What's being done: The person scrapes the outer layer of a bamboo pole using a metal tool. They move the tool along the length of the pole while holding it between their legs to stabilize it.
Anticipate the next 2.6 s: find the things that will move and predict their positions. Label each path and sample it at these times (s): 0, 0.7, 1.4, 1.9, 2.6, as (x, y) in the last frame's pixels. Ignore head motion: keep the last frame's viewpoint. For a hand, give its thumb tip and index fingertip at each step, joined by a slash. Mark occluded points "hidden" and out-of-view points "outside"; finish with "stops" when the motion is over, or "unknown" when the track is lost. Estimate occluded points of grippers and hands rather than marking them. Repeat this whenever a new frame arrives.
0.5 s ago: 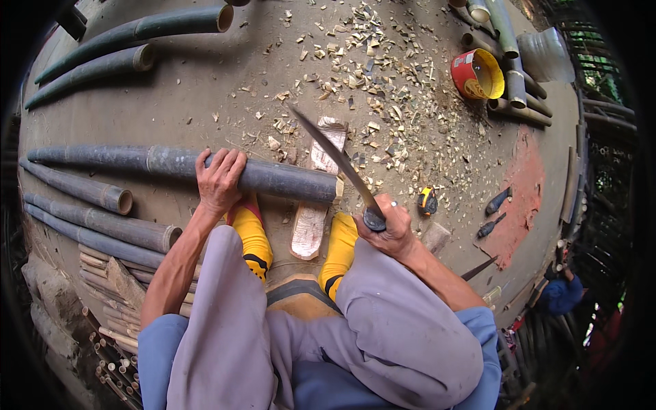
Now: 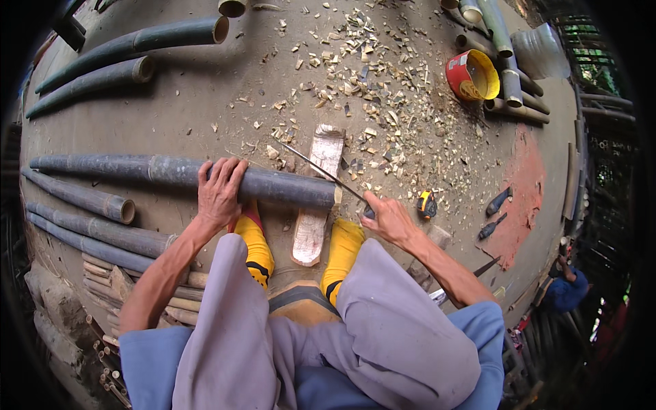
long dark gray bamboo pole: (184, 172) (185, 175) (186, 176) (192, 179) (286, 125)
machete with dark handle: (330, 177) (326, 176) (333, 173) (363, 162) (454, 191)
left hand: (236, 191)/(244, 164) (228, 189)/(236, 164) (231, 180)/(234, 163) (181, 193)/(184, 160) (343, 154)/(362, 108)
right hand: (360, 212)/(370, 201) (360, 222)/(367, 204) (367, 215)/(371, 201) (371, 217)/(384, 201) (394, 221)/(416, 212)

